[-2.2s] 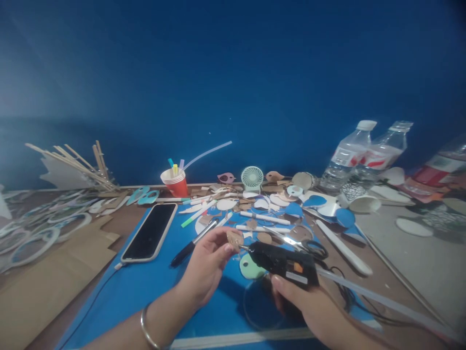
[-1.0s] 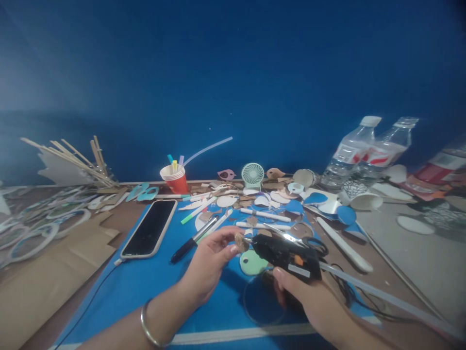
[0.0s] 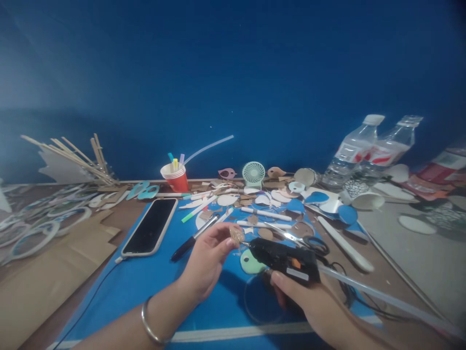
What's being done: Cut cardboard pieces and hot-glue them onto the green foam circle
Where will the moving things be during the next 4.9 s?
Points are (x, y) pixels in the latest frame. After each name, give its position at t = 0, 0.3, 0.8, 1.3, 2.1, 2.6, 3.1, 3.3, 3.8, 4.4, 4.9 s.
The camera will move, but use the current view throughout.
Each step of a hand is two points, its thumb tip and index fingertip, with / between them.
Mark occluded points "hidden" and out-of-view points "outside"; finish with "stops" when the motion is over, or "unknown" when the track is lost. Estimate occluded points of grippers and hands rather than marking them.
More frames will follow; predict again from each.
black hot glue gun: (287, 262) (286, 263) (300, 237) (299, 242) (294, 245) (292, 245) (303, 240) (305, 241) (298, 245) (301, 245) (303, 245)
small cardboard wing piece: (237, 233) (234, 231) (238, 237) (260, 262) (263, 267) (261, 270) (261, 267) (261, 266) (262, 269) (266, 255) (266, 256)
left hand: (238, 238)/(237, 229) (235, 235)/(234, 225) (239, 239)/(238, 231) (262, 271)/(257, 253) (240, 274)/(253, 274) (247, 285)/(257, 282) (248, 262)/(252, 265) (248, 261)/(249, 267) (249, 263)/(252, 270) (255, 258)/(254, 264) (255, 259)/(256, 267)
right hand: (272, 269)/(279, 295) (271, 269)/(280, 293) (273, 252)/(277, 243) (272, 258)/(275, 250) (273, 262)/(275, 257) (270, 266)/(276, 262) (276, 256)/(280, 250) (278, 257)/(278, 249) (275, 261)/(271, 258) (274, 261)/(274, 258) (274, 257)/(275, 252)

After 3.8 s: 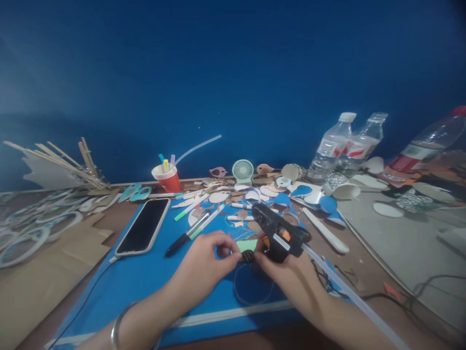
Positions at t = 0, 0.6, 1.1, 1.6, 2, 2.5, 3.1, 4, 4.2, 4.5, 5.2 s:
black hot glue gun: (279, 233) (281, 232) (283, 232) (283, 221) (276, 216) (260, 224) (259, 226) (274, 222) stops
green bird-shaped cutout: (246, 247) (246, 247) (246, 247) (244, 250) (241, 247) (239, 250) (240, 249) (237, 234) (237, 236) (239, 242) (242, 242)
small cardboard wing piece: (248, 257) (251, 244) (251, 245) (257, 241) (258, 239) (245, 251) (243, 251) (236, 238) (235, 241) (236, 247) (239, 249)
left hand: (236, 252)/(239, 258) (241, 247)/(240, 253) (242, 248)/(242, 255) (241, 262)/(237, 243) (234, 255)/(236, 238) (234, 257)/(228, 233) (239, 253)/(227, 234) (223, 237)/(216, 226) (226, 247)/(234, 235) (225, 249)/(240, 236) (231, 252)/(242, 240)
right hand: (259, 249)/(256, 247) (257, 248)/(258, 245) (257, 245)/(259, 241) (266, 235)/(263, 229) (269, 235)/(262, 232) (254, 242)/(251, 243) (253, 242)/(251, 241) (252, 238)/(256, 231) (251, 239)/(257, 233) (250, 240)/(254, 238) (252, 243)/(255, 241)

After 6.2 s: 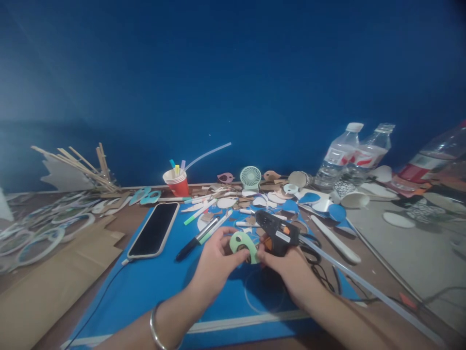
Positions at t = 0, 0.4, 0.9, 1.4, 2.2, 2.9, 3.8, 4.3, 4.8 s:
black hot glue gun: (278, 231) (277, 231) (274, 234) (277, 231) (276, 232) (275, 234) (288, 232) (294, 210) (273, 218)
green bird-shaped cutout: (244, 246) (244, 246) (242, 248) (246, 247) (244, 247) (244, 249) (224, 232) (247, 260) (256, 287)
left hand: (249, 249)/(239, 234) (249, 250)/(239, 237) (249, 249)/(241, 237) (240, 236)/(242, 230) (250, 252)/(242, 234) (253, 261)/(242, 234) (226, 230)/(222, 223) (244, 264)/(252, 261) (253, 298)/(263, 261)
right hand: (258, 250)/(262, 245) (258, 252)/(262, 247) (257, 254)/(259, 247) (259, 249)/(263, 247) (257, 251)/(260, 249) (256, 253)/(261, 247) (267, 242)/(269, 240) (277, 227)/(277, 225) (270, 234)/(268, 228)

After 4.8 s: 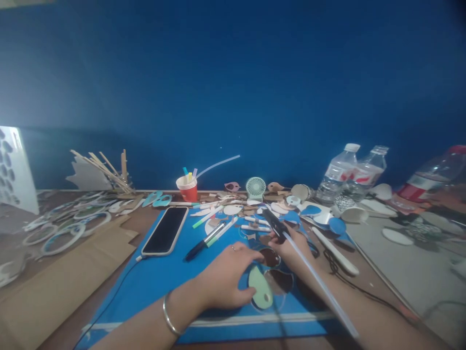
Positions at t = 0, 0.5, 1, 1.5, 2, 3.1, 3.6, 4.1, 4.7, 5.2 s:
black hot glue gun: (277, 226) (282, 223) (277, 234) (279, 244) (279, 249) (279, 251) stops
small cardboard wing piece: (266, 240) (261, 241) (253, 251) (240, 236) (245, 241) (246, 244) (245, 243) (241, 239) (238, 234) (237, 233)
left hand: (257, 296)/(267, 262) (263, 284)/(254, 256) (254, 253)/(251, 244) (240, 233)/(238, 228) (244, 238)/(244, 234) (244, 240)/(242, 237) (244, 240)/(242, 237) (242, 237)/(240, 235) (237, 231)/(235, 229) (235, 230)/(235, 229)
right hand: (274, 241)/(272, 234) (268, 240)/(270, 233) (258, 252)/(260, 242) (267, 253)/(264, 258) (267, 255)/(266, 271) (266, 255)/(271, 279) (267, 255)/(274, 277) (266, 255)/(274, 277) (265, 260)/(273, 285) (266, 259)/(274, 284)

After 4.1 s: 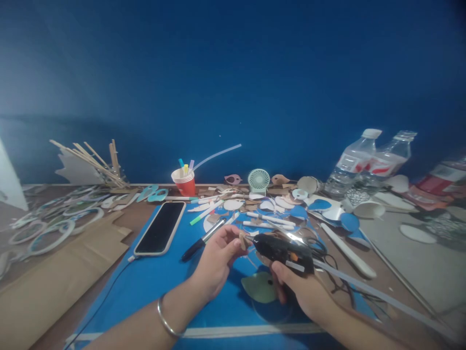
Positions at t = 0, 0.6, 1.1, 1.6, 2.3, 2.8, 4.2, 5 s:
left hand: (243, 238)/(241, 236) (237, 232)/(235, 230) (236, 231)/(236, 230) (239, 233)/(239, 234) (242, 234)/(244, 241) (241, 235)/(243, 238) (238, 233)/(234, 224) (240, 236)/(235, 225)
right hand: (272, 259)/(280, 284) (270, 264)/(279, 292) (271, 264)/(280, 291) (271, 260)/(280, 284) (270, 257)/(280, 284) (271, 259)/(280, 287) (266, 270)/(269, 273) (266, 259)/(259, 257)

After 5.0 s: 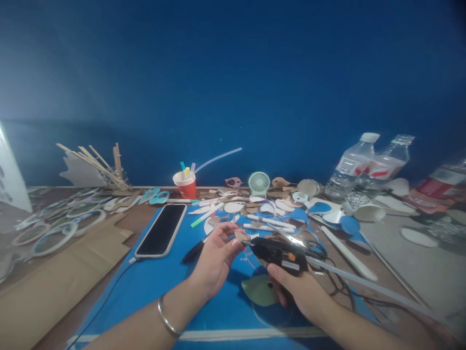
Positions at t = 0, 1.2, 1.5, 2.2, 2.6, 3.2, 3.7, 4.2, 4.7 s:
left hand: (241, 238)/(236, 227) (237, 235)/(233, 225) (240, 237)/(234, 226) (239, 237)/(234, 226) (241, 239)/(236, 227) (241, 239)/(235, 226) (237, 237)/(232, 226) (234, 231)/(231, 225) (237, 234)/(237, 230)
right hand: (266, 261)/(260, 260) (266, 262)/(261, 265) (266, 263)/(261, 270) (272, 264)/(268, 268) (271, 262)/(273, 283) (270, 263)/(279, 288) (270, 259)/(280, 286) (272, 260)/(270, 270) (269, 263)/(267, 272)

